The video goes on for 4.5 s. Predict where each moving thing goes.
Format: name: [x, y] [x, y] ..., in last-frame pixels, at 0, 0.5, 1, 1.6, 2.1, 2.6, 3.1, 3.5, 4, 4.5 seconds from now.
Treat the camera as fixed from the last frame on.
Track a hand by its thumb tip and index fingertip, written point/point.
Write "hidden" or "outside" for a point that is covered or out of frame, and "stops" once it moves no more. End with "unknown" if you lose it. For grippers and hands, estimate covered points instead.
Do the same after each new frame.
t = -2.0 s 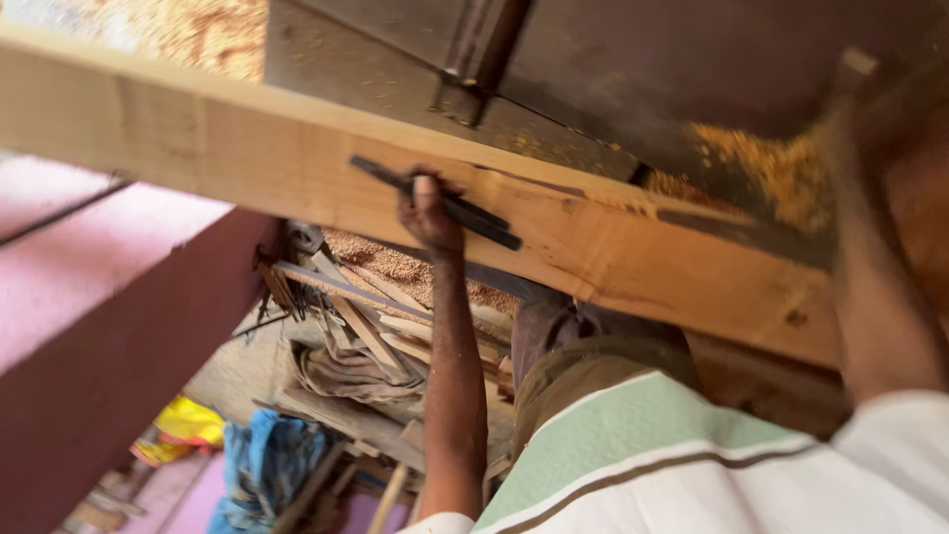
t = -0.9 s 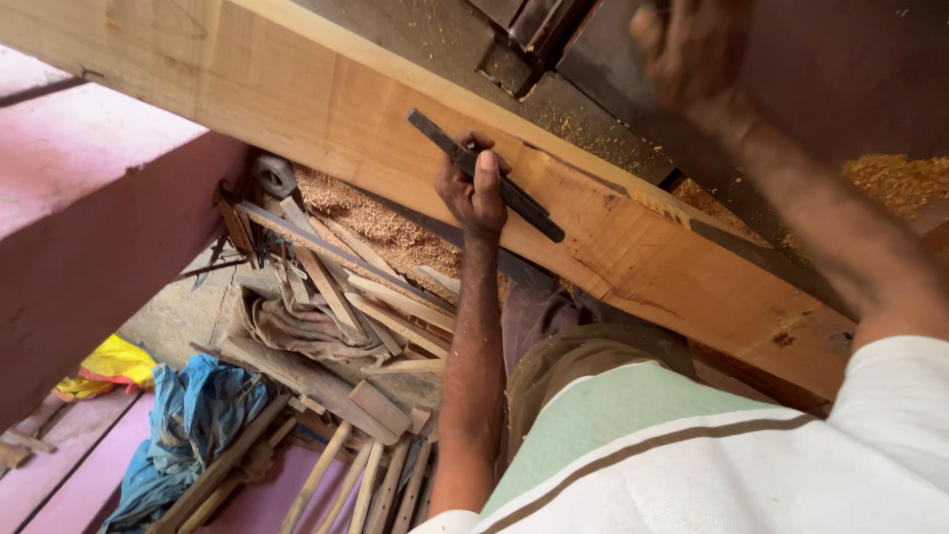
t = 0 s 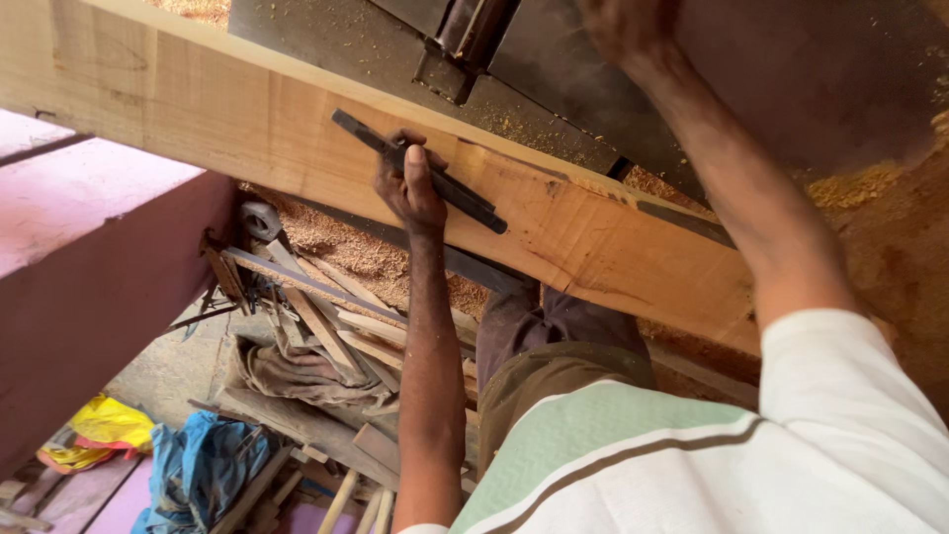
dark-handled pliers: [417, 169] [422, 175] [396, 169] [386, 135] [760, 374] [928, 398] outside [921, 330] [904, 298] [892, 278]
metal nail: hidden hidden hidden hidden hidden [805, 305] [724, 247] [732, 225] hidden hidden
left hand: [409, 148]/[419, 130] [413, 154]/[419, 135] [395, 155]/[399, 138] [373, 118]/[391, 110] [770, 361]/[741, 333] [813, 288]/[830, 282] [722, 258]/[727, 240] [722, 229]/[731, 213] [710, 223]/[713, 207] [717, 211]/[736, 206]

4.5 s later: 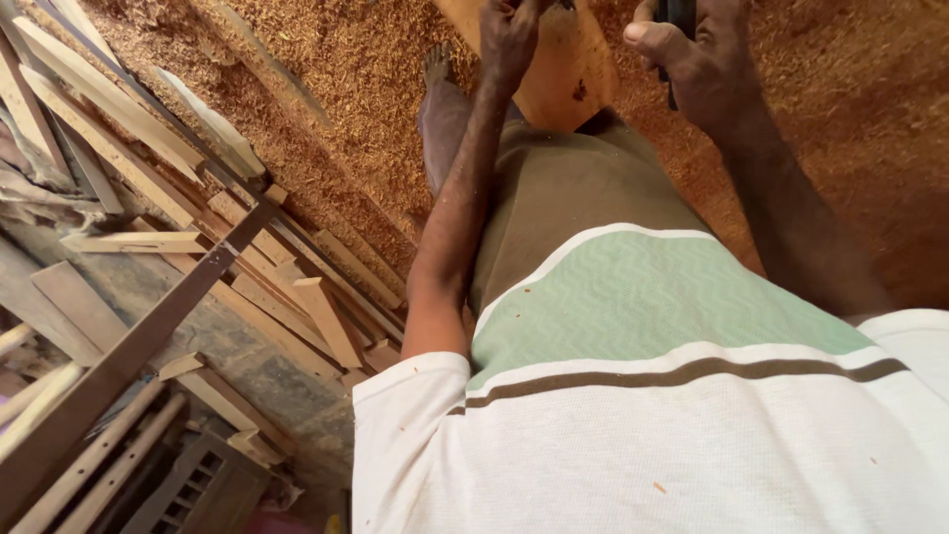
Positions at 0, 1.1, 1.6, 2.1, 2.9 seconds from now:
dark-handled pliers: [675, 18] outside outside outside outside
left hand: outside outside outside outside outside/[568, 1]
right hand: [639, 32]/[645, 49] outside/[641, 17] [624, 2]/[638, 17] [615, 11]/[654, 18] [624, 22]/outside

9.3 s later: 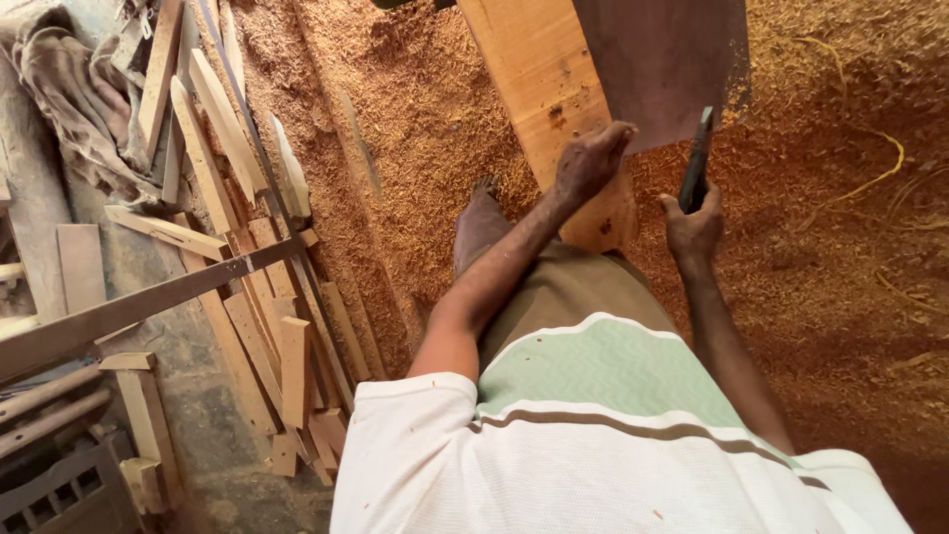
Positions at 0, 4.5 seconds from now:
dark-handled pliers: [697, 160] [699, 229]
right hand: [660, 197]/[697, 177] [685, 218]/[707, 203]

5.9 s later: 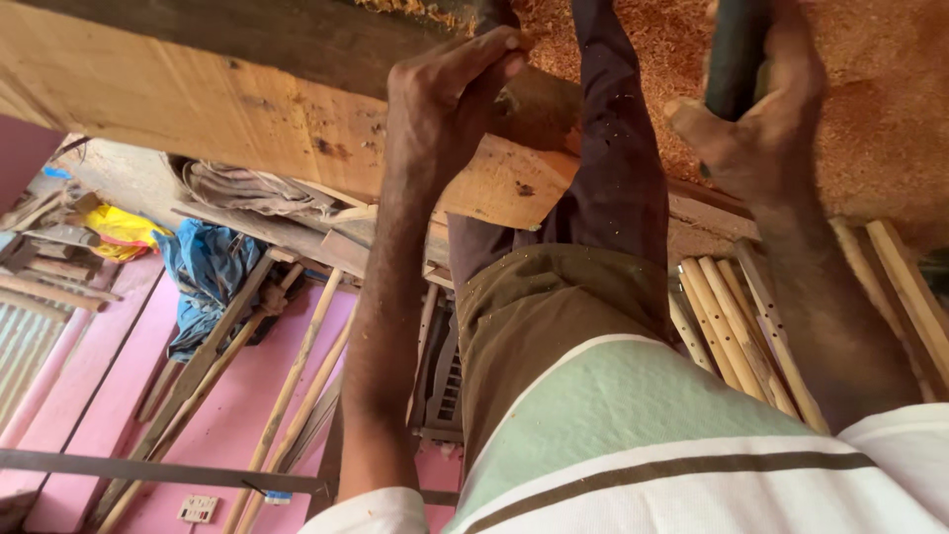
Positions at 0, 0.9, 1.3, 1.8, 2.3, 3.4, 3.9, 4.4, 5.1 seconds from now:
dark-handled pliers: [737, 52] [838, 113] [842, 91] [864, 115] [876, 181] [845, 113] [847, 114] [717, 92] [752, 105]
metal nail: [519, 53] hidden hidden [614, 54] [621, 72] [592, 120] [547, 152] [507, 93] [538, 142]
left hand: [520, 56]/[517, 27] [532, 65]/[526, 46] [564, 60]/[552, 52] [611, 69]/[590, 76] [622, 86]/[613, 69] [602, 133]/[599, 108] [540, 156]/[542, 137] [511, 69]/[512, 72] [528, 143]/[533, 122]
right hand: [683, 97]/[724, 23] [676, 158]/[731, 76] [761, 99]/[821, 51] [790, 145]/[882, 72] [811, 168]/[836, 145] [779, 169]/[806, 168] [741, 186]/[780, 159] [682, 185]/[756, 74] [685, 216]/[745, 91]

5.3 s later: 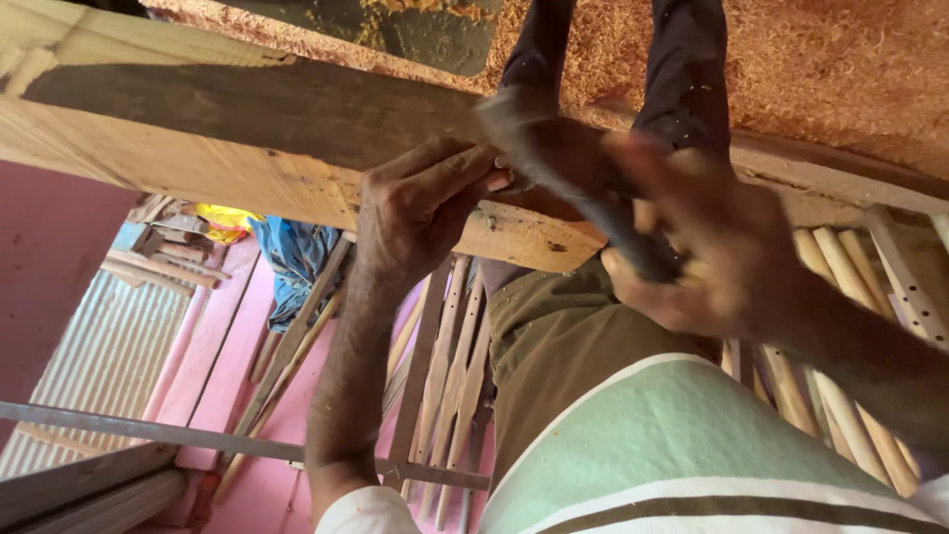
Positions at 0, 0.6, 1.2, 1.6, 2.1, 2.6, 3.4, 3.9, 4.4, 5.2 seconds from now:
dark-handled pliers: [578, 178] [787, 104] [709, 77] [753, 101] [812, 134] outside outside [457, 10] [275, 197] [264, 275]
metal nail: [501, 166] [487, 149] [478, 180] [94, 281] hidden hidden hidden [250, 173] [299, 157] hidden
left hand: [492, 174]/[494, 150] [489, 155]/[490, 134] [474, 169]/[478, 153] [77, 282]/[100, 259] [105, 192]/[82, 182] [378, 280]/[354, 270] [250, 249]/[254, 229] [267, 183]/[241, 167] [294, 160]/[277, 139] [329, 153]/[325, 138]
right hand: [624, 259]/[644, 152] [712, 203]/[837, 45] [646, 209]/[641, 93] [702, 109]/[751, 30] [772, 50]/[803, 42] [673, 4]/outside [546, 107]/outside [484, 163]/outside [363, 274]/[227, 121] [320, 301]/[228, 273]

